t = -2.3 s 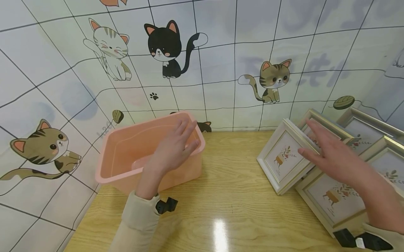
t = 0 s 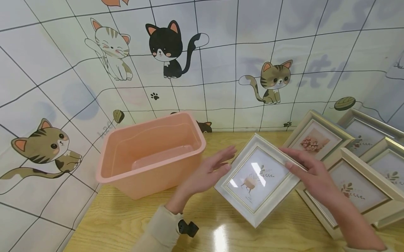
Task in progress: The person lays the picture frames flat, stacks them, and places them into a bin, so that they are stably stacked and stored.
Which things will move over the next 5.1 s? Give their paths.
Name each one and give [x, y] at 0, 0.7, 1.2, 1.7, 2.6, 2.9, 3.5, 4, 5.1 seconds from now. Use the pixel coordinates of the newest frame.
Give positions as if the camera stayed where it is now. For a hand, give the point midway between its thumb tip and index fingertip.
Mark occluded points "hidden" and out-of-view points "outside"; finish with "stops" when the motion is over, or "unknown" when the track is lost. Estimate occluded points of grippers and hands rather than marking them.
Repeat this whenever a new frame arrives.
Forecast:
white picture frame with deer print: [257, 180] [249, 188] [251, 187] [255, 185] [246, 193] [244, 192] stops
left hand: [236, 157] [242, 156] [238, 163] [233, 172] [226, 171] stops
right hand: [286, 155] [280, 161] [281, 163] [287, 168] [279, 194] [277, 199] [276, 201] [276, 198] [308, 177]

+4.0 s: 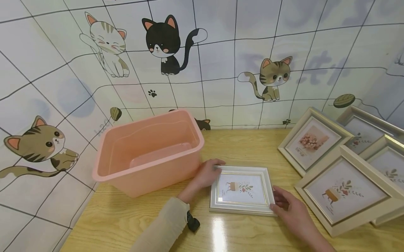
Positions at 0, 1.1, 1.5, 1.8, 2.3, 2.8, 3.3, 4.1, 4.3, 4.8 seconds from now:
white picture frame with deer print: [242, 190] [218, 203] stops
cream wooden picture frame with deer print: [341, 190] [341, 190] [341, 190] [342, 191] [337, 189] [306, 180] [274, 196] [265, 196] [265, 197] [271, 193]
right hand: [274, 196] [307, 175] [364, 158] [365, 165] [368, 163] [345, 159] [306, 170] [296, 171] [297, 172] [303, 172]

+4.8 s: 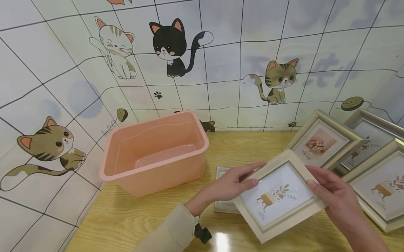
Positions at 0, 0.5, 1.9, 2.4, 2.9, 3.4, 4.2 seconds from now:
cream wooden picture frame with deer print: [276, 195] [279, 193] [274, 191] [268, 188] [251, 186] [246, 188] [247, 186]
left hand: [265, 172] [262, 173] [256, 173] [249, 169] [237, 163] [233, 164] [232, 165]
right hand: [310, 175] [314, 174] [308, 174] [303, 176] [286, 187] [279, 192] [279, 188]

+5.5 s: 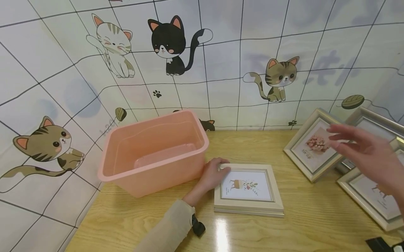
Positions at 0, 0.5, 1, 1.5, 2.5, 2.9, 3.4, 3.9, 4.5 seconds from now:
gold picture frame with pink flower print: [318, 144] [318, 144] [317, 144] [315, 146] [273, 187] [267, 192] [260, 198] [258, 196] [270, 188]
left hand: [232, 165] [232, 165] [232, 165] [235, 162] [256, 159] [258, 162] [258, 163] [254, 165] [256, 169]
right hand: [333, 134] [350, 113] [338, 121] [341, 123] [296, 159] [292, 164] [284, 167] [284, 166] [297, 161]

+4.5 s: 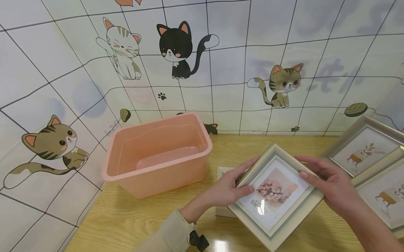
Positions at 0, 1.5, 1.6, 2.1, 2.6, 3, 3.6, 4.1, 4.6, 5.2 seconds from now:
gold picture frame with pink flower print: [274, 192] [280, 184] [279, 184] [277, 182] [264, 182] [254, 184] [249, 188] stops
left hand: [260, 173] [254, 175] [254, 175] [249, 170] [238, 160] [229, 157] [228, 162] [229, 160] [231, 164] [231, 164]
right hand: [301, 165] [310, 162] [310, 163] [312, 164] [297, 176] [288, 185] [283, 192] [284, 187] stops

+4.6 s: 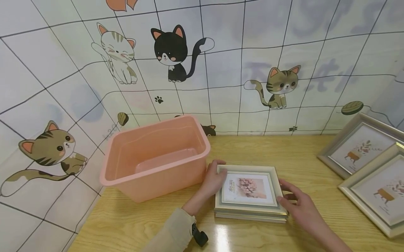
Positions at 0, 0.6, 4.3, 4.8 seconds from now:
left hand: [229, 166] [230, 167] [231, 166] [236, 161]

